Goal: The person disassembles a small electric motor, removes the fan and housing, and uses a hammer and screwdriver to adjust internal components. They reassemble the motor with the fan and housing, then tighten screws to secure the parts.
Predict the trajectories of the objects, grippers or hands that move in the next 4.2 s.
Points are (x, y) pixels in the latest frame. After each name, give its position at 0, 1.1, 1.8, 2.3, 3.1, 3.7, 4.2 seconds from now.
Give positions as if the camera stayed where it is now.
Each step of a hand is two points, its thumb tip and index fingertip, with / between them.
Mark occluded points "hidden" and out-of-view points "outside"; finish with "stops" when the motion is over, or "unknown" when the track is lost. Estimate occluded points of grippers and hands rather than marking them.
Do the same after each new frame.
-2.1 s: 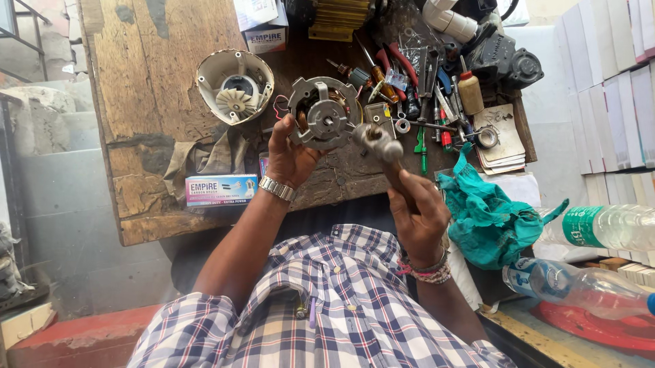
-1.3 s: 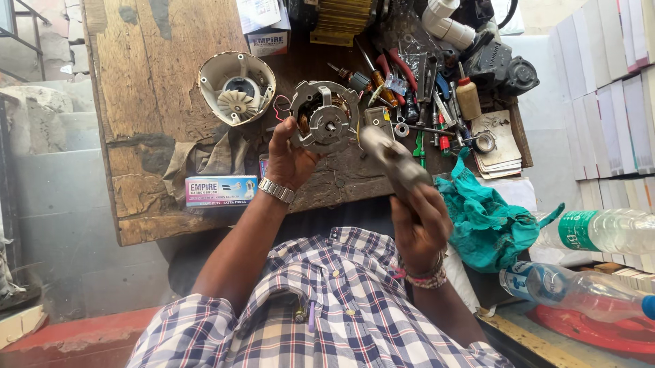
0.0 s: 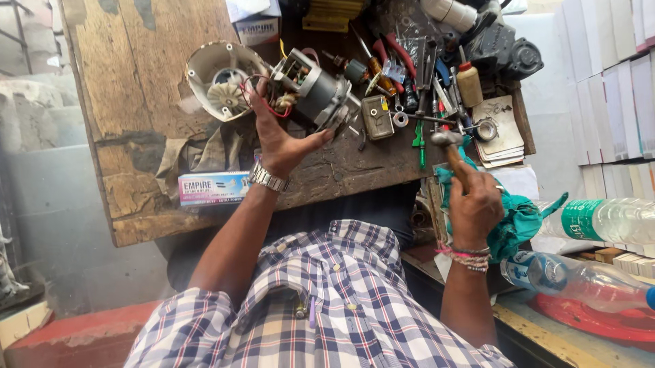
small electric motor with wires: (317, 96) (323, 120) (314, 110) (317, 111) (319, 119) (321, 111) (321, 113)
left hand: (330, 136)/(257, 77) (333, 146)/(280, 103) (328, 134)/(275, 98) (329, 139)/(279, 102) (327, 151)/(280, 103) (333, 140)/(283, 96) (333, 138)/(284, 96)
right hand: (454, 180)/(463, 163) (336, 151)/(359, 121) (331, 138)/(342, 122) (331, 138)/(341, 122) (329, 145)/(343, 132) (332, 134)/(357, 109) (331, 131)/(355, 108)

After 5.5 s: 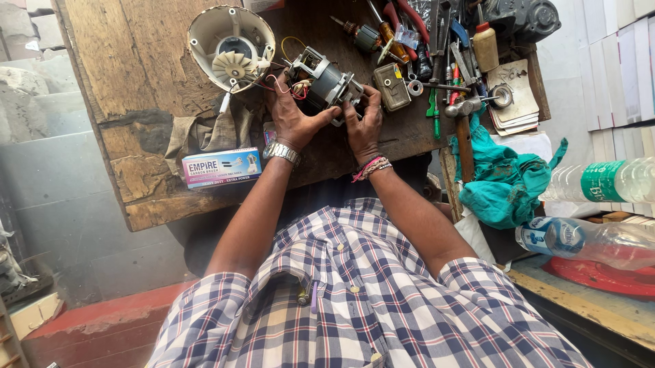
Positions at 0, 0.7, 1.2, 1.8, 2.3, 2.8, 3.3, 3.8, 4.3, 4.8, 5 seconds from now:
small electric motor with wires: (324, 82) (328, 83) (325, 92) (320, 91) (316, 90) (313, 94) (311, 94) (310, 91) (312, 100) (324, 115) (326, 112)
small rectangular metal box: (392, 87) (392, 87) (392, 87) (388, 94) (385, 100) (532, 93) (530, 103) (533, 96) stops
small carbon brush with wire lead: hidden hidden hidden hidden hidden (359, 109) (359, 109) (359, 109) (366, 98) (328, 40) (286, 50)
left hand: (339, 109)/(289, 67) (339, 111)/(290, 67) (340, 121)/(285, 72) (332, 118)/(281, 70) (327, 121)/(279, 75) (324, 124)/(278, 78) (324, 123)/(275, 78) (322, 117)/(273, 75) (320, 131)/(275, 81) (331, 152)/(295, 95) (333, 150)/(289, 90)
right hand: (339, 96)/(359, 78) (337, 103)/(361, 77) (376, 124)/(379, 112) (380, 121)/(395, 106) (377, 125)/(388, 115) (511, 114)/(531, 106) (518, 119)/(538, 104) (372, 119)/(379, 109) (368, 105)/(372, 105) (336, 44)/(341, 38) (292, 51)/(296, 38)

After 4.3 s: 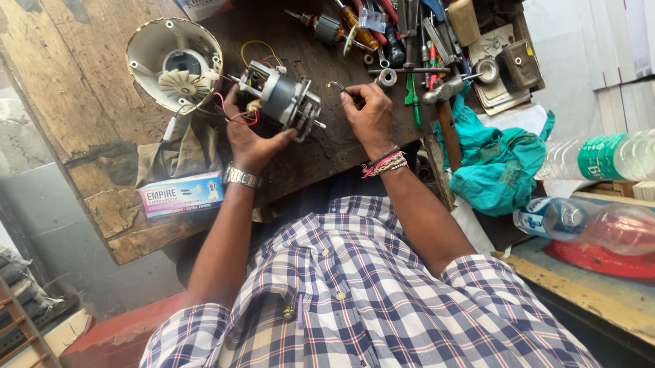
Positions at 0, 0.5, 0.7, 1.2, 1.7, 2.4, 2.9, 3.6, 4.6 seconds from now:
small electric motor with wires: (280, 99) (296, 114) (296, 111) (300, 113) (283, 108) (286, 103) (285, 98) (276, 101) (279, 96)
white plastic motor housing: (175, 64) (175, 64) (175, 64) (175, 64) (176, 63) (333, 23) (345, 65) (334, 46) (343, 51)
small carbon brush with wire lead: (340, 88) (285, 33) (241, 52) hidden hidden hidden hidden hidden hidden
left hand: (295, 131)/(238, 85) (310, 151)/(260, 99) (311, 149)/(252, 95) (312, 151)/(255, 94) (309, 142)/(249, 88) (303, 136)/(242, 88) (299, 127)/(240, 87) (294, 131)/(235, 91) (297, 125)/(238, 88)
right hand: (343, 95)/(348, 94) (295, 37)/(300, 29) (248, 52)/(249, 37) (364, 59)/(366, 47) (206, 37)/(209, 33) (357, 65)/(379, 14) (349, 113)/(379, 57) (351, 91)/(363, 36) (375, 75)/(364, 55)

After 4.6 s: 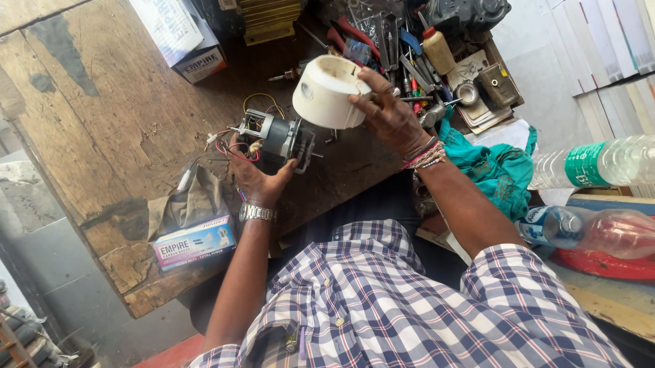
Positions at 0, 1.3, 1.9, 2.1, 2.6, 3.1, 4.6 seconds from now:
small electric motor with wires: (275, 136) (278, 133) (271, 144) (271, 149) (276, 137) stops
white plastic motor housing: (331, 92) (351, 50) (154, 114) (154, 132) stops
round plastic fan impeller: (306, 100) (306, 100) (306, 100) (306, 100) (306, 100) (342, 85) (355, 150)
spare motor armature: (290, 75) (290, 75) (290, 75) (290, 75) (290, 75) (290, 75) (311, 75)
right hand: (363, 108)/(350, 93) (377, 91)/(398, 21) (170, 103)/(172, 67) (180, 97)/(182, 90) (318, 110)/(323, 86) (348, 84)/(351, 69) (313, 74)/(304, 62)

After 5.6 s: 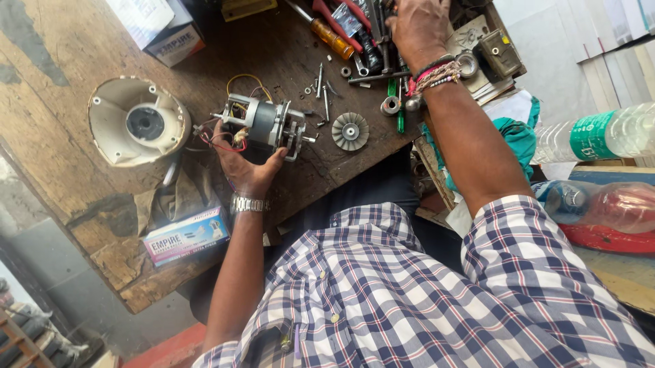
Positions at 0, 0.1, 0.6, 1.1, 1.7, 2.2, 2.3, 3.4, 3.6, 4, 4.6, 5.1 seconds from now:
small electric motor with wires: (265, 124) (264, 124) (262, 116) (220, 61) (201, 73) (221, 74) (219, 74) (219, 70) (221, 86) (227, 90) (227, 101) (246, 120)
ball-peen hammer with wooden handle: (414, 105) (414, 105) (414, 105) (414, 105) (414, 105) (414, 105) (414, 105) (414, 105) (414, 105) (430, 116) (471, 136) (486, 147)
tiny blue and pink carton: hidden hidden hidden (245, 180) (245, 180) (242, 182) (239, 181) (229, 201) (237, 199) (237, 199) (237, 199) hidden
left hand: (285, 149)/(222, 119) (284, 149)/(222, 120) (277, 130)/(218, 110) (196, 76)/(177, 60) (136, 61)/(141, 47) (166, 61)/(163, 56) (165, 60)/(164, 57) (191, 79)/(175, 68) (197, 90)/(180, 75) (210, 98)/(187, 82) (214, 104)/(190, 92) (257, 129)/(204, 110)

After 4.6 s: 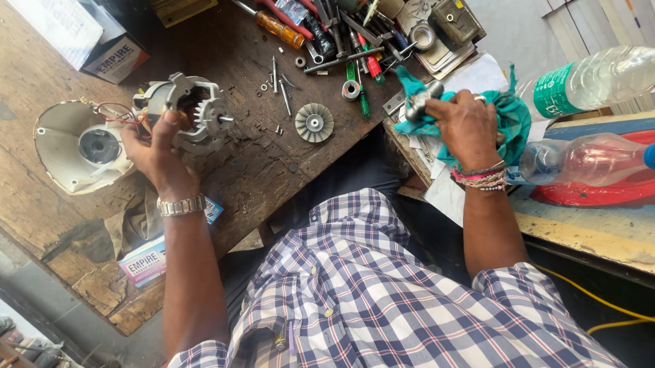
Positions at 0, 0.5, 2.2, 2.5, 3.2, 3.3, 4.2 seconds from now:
small electric motor with wires: (184, 110) (209, 126) (223, 131) (223, 129) (226, 119) stops
ball-peen hammer with wooden handle: (438, 109) (452, 119) stops
orange-handled screwdriver: (278, 29) (278, 29) hidden outside hidden hidden hidden
red-handled pliers: (290, 12) (290, 12) hidden (273, 15) (271, 27) stops
small dark metal ring clip: hidden hidden hidden hidden (295, 70) (280, 81) (252, 114)
left hand: (169, 116)/(145, 107) (220, 135)/(165, 123) (242, 150)/(176, 131) (242, 148)/(176, 129) (241, 128)/(178, 111) (242, 122)/(177, 110) (250, 131)/(184, 111)
right hand: (436, 121)/(425, 100) (362, 76)/(362, 59) unknown

